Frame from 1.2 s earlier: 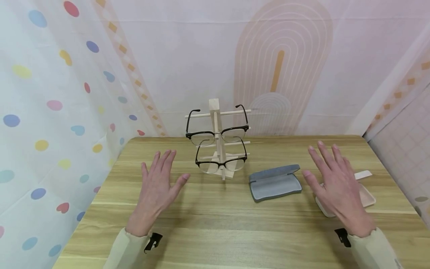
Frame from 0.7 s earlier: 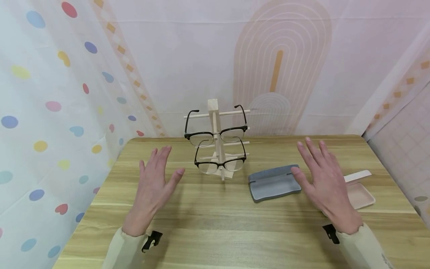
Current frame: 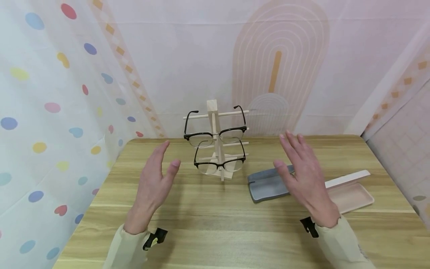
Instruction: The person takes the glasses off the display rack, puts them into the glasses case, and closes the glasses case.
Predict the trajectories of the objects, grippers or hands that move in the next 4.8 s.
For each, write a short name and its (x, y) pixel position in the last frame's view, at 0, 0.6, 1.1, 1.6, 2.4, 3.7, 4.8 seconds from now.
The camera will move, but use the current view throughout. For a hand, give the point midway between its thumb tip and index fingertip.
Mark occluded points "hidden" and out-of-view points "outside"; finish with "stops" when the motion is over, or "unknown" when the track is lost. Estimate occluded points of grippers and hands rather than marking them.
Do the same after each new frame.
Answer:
black half-rim glasses: (215, 135) (215, 135) (215, 135) (215, 135) (216, 135) (215, 135) (227, 142)
left hand: (165, 148) (166, 141) (167, 135) (169, 130) (174, 129) (173, 129) (181, 134)
right hand: (268, 147) (256, 142) (251, 132) (245, 126) (237, 120) (234, 119) (249, 125)

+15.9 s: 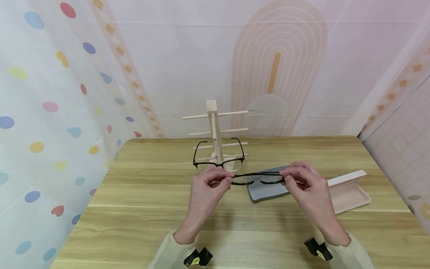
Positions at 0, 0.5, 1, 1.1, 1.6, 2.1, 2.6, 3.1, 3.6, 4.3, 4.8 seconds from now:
black half-rim glasses: (257, 179) (259, 178) (262, 177) (262, 177) (268, 178) (272, 181) (274, 183) (275, 184) (276, 184) (274, 184) (272, 185)
left hand: (222, 177) (223, 175) (227, 178) (227, 178) (232, 180) (237, 183) (241, 185) stops
right hand: (273, 175) (275, 174) (278, 172) (279, 173) (282, 171) (287, 172) (288, 173) (289, 173) (287, 173) (285, 173) (282, 174)

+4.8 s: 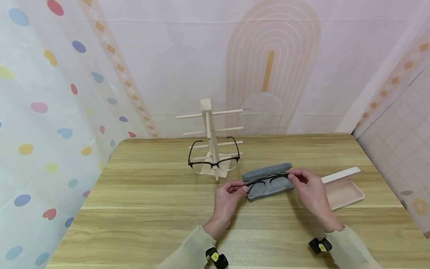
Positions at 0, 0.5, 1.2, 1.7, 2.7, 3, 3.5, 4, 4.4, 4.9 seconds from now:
left hand: (236, 186) (236, 186) (237, 185) (238, 185) (236, 184) (236, 184) (236, 183) (232, 181) (236, 175) (238, 169)

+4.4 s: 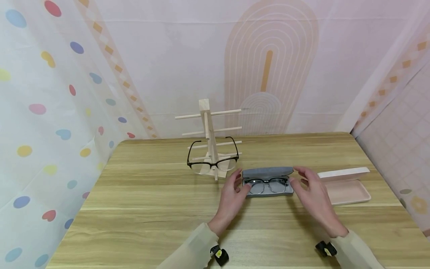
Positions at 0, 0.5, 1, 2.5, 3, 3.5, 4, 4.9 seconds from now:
left hand: (235, 175) (237, 169) (239, 168) (241, 173) (241, 175) (241, 178) (241, 182) (241, 187)
right hand: (281, 171) (279, 166) (276, 165) (275, 172) (274, 174) (274, 177) (274, 180) (274, 185)

